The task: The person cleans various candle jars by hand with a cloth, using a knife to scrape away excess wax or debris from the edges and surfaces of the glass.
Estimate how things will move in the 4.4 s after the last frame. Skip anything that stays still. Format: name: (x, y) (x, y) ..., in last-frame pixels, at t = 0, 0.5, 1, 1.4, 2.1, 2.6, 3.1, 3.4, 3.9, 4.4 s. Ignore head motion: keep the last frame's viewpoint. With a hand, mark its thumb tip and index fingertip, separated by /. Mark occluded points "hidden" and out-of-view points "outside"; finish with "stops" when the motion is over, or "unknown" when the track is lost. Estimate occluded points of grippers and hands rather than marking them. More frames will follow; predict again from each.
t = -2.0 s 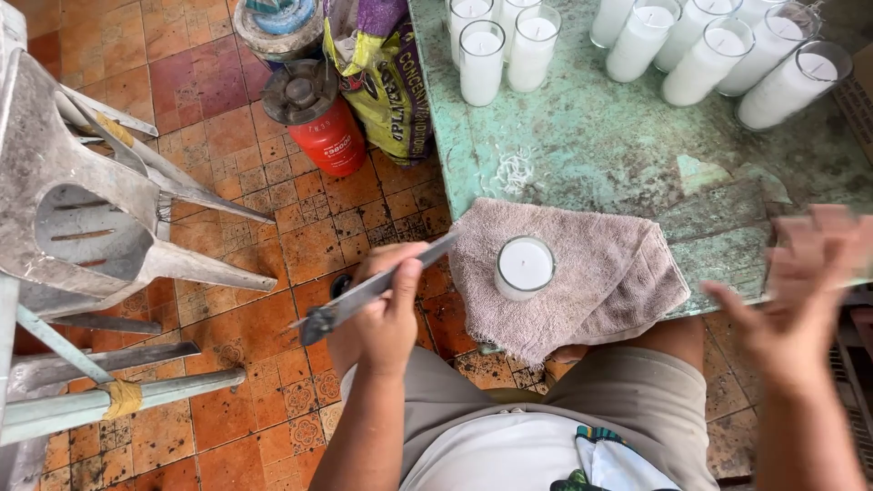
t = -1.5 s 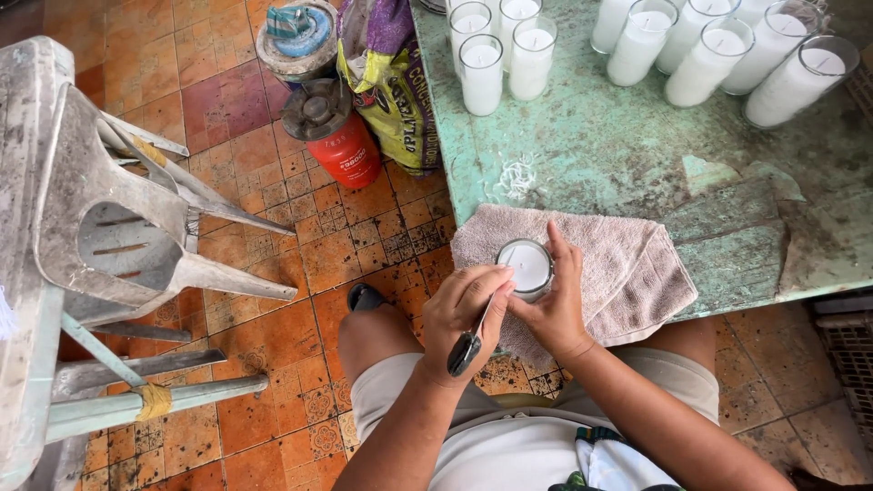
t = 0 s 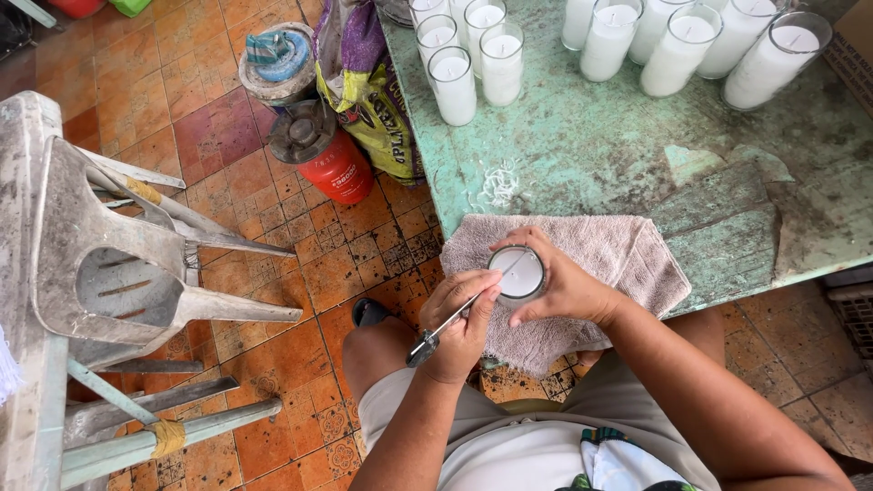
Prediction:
knife with dark handle end: (454, 318) (453, 322) (432, 299) (363, 234) (369, 222) (377, 243) (366, 226) (577, 173) (579, 137) (579, 137)
pinkish-beige cloth: (573, 286) (573, 286) (573, 286) (573, 286) (573, 286) (573, 286) (573, 286) (573, 286) (566, 240) (293, 289)
white candle in glass jar: (517, 274) (516, 280) (514, 282) (513, 271) (510, 240) (513, 241) (540, 256) (641, 329) (635, 343) (493, 325)
left hand: (497, 284)/(499, 276) (500, 290)/(504, 281) (474, 278)/(481, 271) (367, 219)/(375, 205) (396, 202)/(400, 189) (399, 222)/(409, 208) (388, 213)/(400, 198) (538, 187)/(567, 161) (584, 201)/(577, 208) (300, 240)/(299, 247)
right hand: (513, 323)/(498, 242) (522, 322)/(501, 256) (541, 312)/(494, 251) (511, 312)/(497, 245) (505, 279)/(500, 216) (511, 284)/(501, 216) (518, 307)/(522, 236) (666, 350)/(595, 303) (653, 363)/(582, 317) (523, 311)/(472, 297)

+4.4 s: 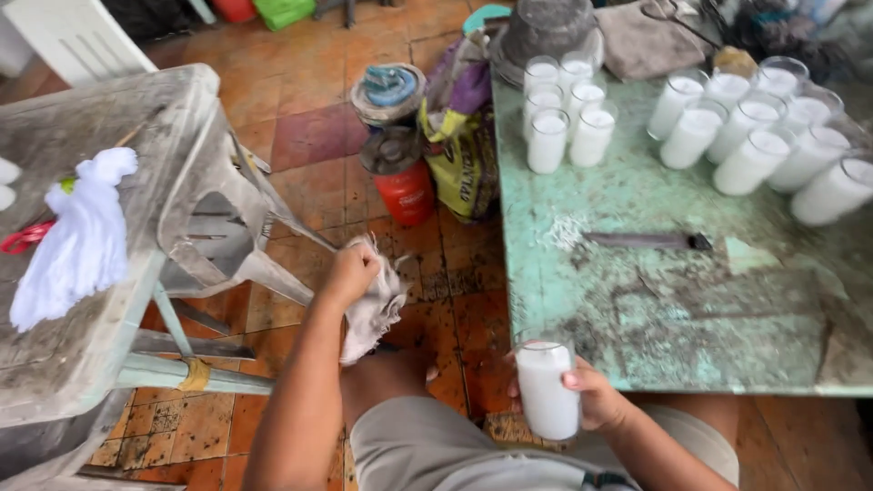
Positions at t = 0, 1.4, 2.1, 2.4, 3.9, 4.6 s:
pinkish-beige cloth: (371, 303) (486, 414) (485, 394) (436, 330) (490, 384) (487, 402)
white candle in glass jar: (547, 386) (554, 420) (528, 367) (558, 370) (555, 368) (557, 352)
left hand: (374, 263)/(371, 269) (531, 382)/(526, 360) (508, 335)/(496, 337) (402, 312)/(449, 302) (503, 329)/(512, 325) (498, 324)/(505, 317)
right hand: (567, 385)/(518, 359) (579, 427)/(522, 434) (529, 410)/(526, 338) (550, 411)/(552, 349) (551, 415)/(561, 329) (596, 391)/(574, 312)

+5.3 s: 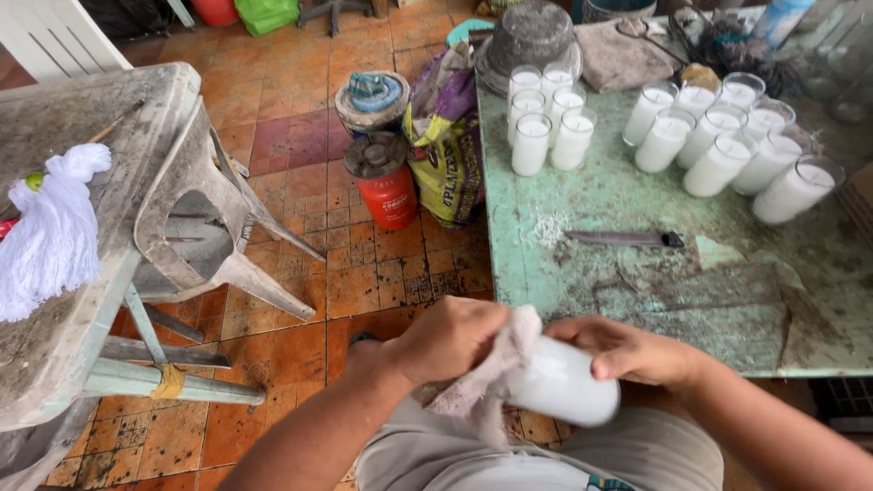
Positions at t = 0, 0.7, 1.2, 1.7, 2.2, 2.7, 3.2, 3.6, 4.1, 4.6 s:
knife with dark handle end: (625, 239) (625, 239) (625, 239) (625, 239) (625, 239) (625, 239) (625, 239) (625, 239) (625, 239) (602, 246)
pinkish-beige cloth: (488, 375) (521, 346) (588, 345) (593, 338) (553, 311) stops
white candle in glass jar: (562, 382) (702, 346) (729, 300) (641, 182) (645, 191) (575, 168) (514, 177) (518, 157) stops
white candle in glass jar: (664, 140) (664, 140) (664, 140) (664, 140) (664, 140) (664, 140) (664, 140) (645, 162) (640, 173) (572, 298)
left hand: (504, 336)/(491, 343) (521, 292)/(531, 278) (594, 367)/(594, 337) (579, 370)/(576, 353) (555, 244)/(549, 214) (513, 265)/(524, 252) (487, 308)/(491, 303) (509, 340)/(514, 337) (531, 301)/(532, 305) (589, 250)/(582, 243)
right hand: (602, 381)/(531, 358) (618, 367)/(679, 315) (651, 337)/(703, 297) (601, 218)/(640, 187) (619, 234)/(662, 207) (552, 224)/(577, 192) (499, 222)/(528, 192) (619, 182)/(657, 186) (624, 176)/(659, 174) (561, 311)/(595, 290)

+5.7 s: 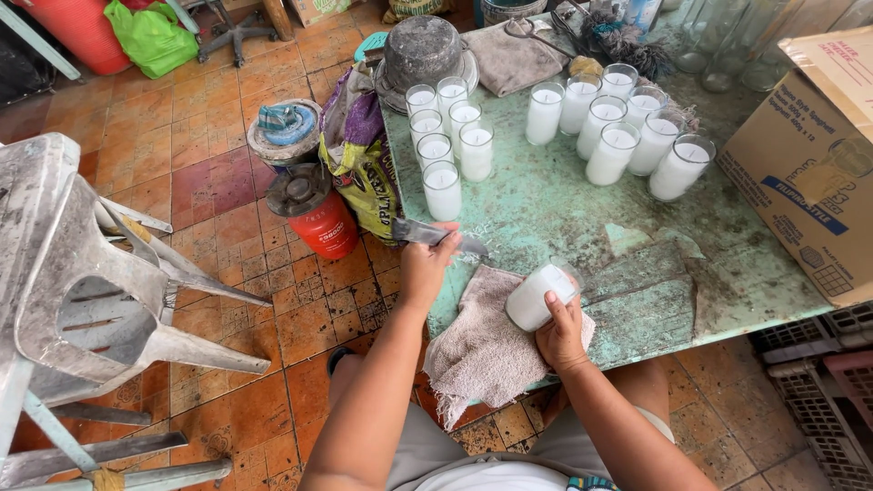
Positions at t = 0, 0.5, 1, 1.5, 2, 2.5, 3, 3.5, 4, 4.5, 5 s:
knife with dark handle end: (436, 237) (440, 329) (422, 308) (440, 320) (436, 331) (438, 333) (444, 333) (449, 335) (446, 341) (384, 318) (415, 361)
white candle in glass jar: (542, 297) (510, 292) (510, 291) (506, 297) (497, 299) (495, 300) (494, 299) (497, 299) (498, 305) (495, 288) (475, 246)
left hand: (459, 237)/(460, 229) (466, 310)/(462, 301) (442, 294)/(442, 286) (462, 302)/(469, 288) (457, 308)/(465, 291) (458, 310)/(471, 295) (465, 311)/(478, 296) (471, 313)/(484, 299) (482, 321)/(497, 313) (403, 299)/(406, 277) (425, 328)/(419, 308)
right hand: (549, 291)/(561, 272) (483, 313)/(519, 267) (480, 316)/(506, 265) (474, 306)/(514, 269) (473, 305)/(504, 269) (474, 305)/(502, 274) (473, 310)/(501, 274) (474, 326)/(494, 273) (487, 341)/(485, 283) (476, 314)/(494, 261) (487, 214)/(456, 236)

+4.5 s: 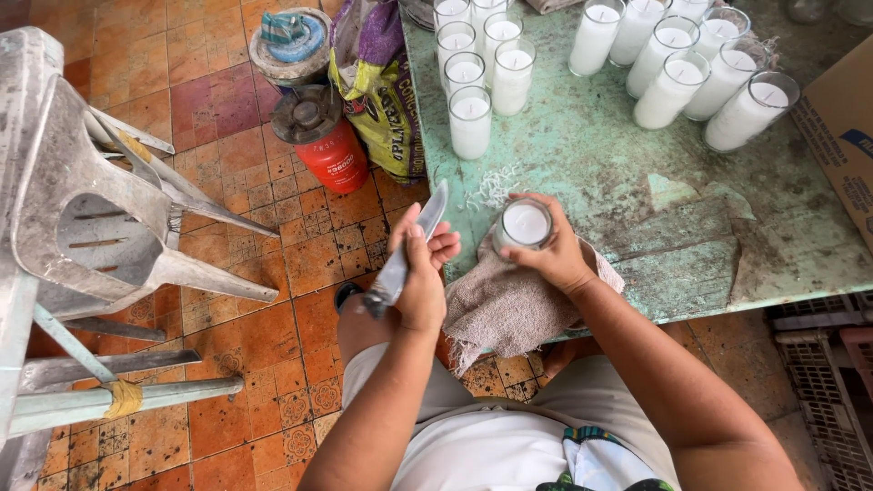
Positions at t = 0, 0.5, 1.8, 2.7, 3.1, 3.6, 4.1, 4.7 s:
knife with dark handle end: (406, 250) (439, 294) (469, 260) (475, 266) (480, 268) (480, 274) (476, 279) (460, 285)
white candle in glass jar: (522, 228) (503, 180) (532, 238) (530, 240) (528, 241) (529, 245) (527, 252) (520, 269)
left hand: (423, 233)/(426, 210) (442, 265)/(436, 244) (488, 241)/(501, 226) (491, 247)/(507, 232) (497, 249)/(512, 236) (503, 255)/(519, 244) (505, 263)/(524, 258) (500, 279)/(517, 276)
right hand: (497, 255)/(523, 199) (519, 145)/(481, 169) (500, 260)/(532, 204) (502, 263)/(526, 213) (505, 268)/(525, 214) (509, 278)/(517, 216) (514, 288)/(507, 233) (512, 299)/(495, 256)

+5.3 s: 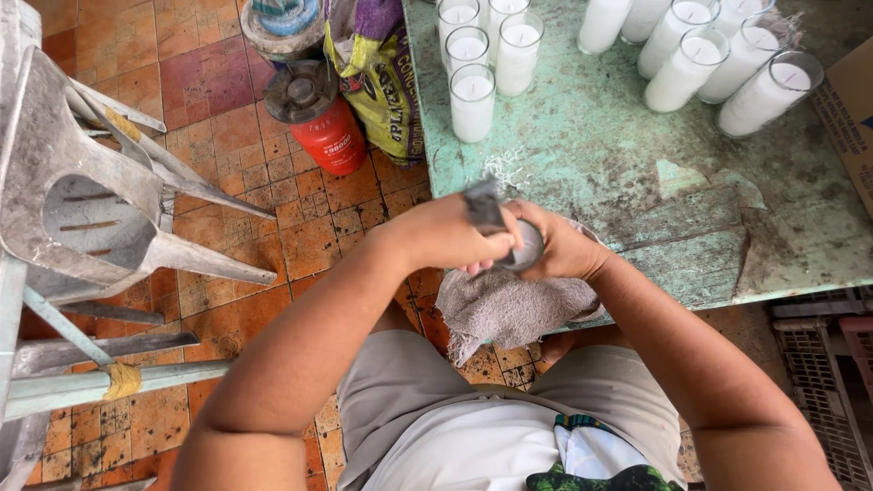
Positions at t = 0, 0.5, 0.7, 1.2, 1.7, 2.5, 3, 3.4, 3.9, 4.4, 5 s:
knife with dark handle end: (486, 214) (441, 198) (446, 201) (455, 207) (453, 201) (380, 224) (410, 272) (437, 280) (448, 275) (455, 250) (376, 228)
white candle in glass jar: (521, 245) (513, 213) (512, 217) (517, 225) (515, 227) (516, 194) (532, 243) (527, 253) (526, 257) (525, 257) (518, 165)
left hand: (510, 240)/(519, 238) (488, 202)/(485, 174) (496, 205)/(497, 179) (505, 207)/(511, 194) (499, 194)/(504, 177) (403, 205)/(405, 189) (437, 259)/(448, 245) (485, 260)/(490, 254) (491, 255)/(494, 253) (482, 242)/(484, 252) (384, 201)/(402, 194)
right hand: (508, 281)/(496, 231) (498, 249)/(512, 177) (514, 259)/(506, 177) (520, 258)/(518, 172) (499, 266)/(525, 180) (514, 176)/(496, 174) (562, 275)/(508, 232) (562, 276)/(509, 241) (561, 278)/(509, 243) (553, 279)/(505, 240) (527, 138)/(498, 157)

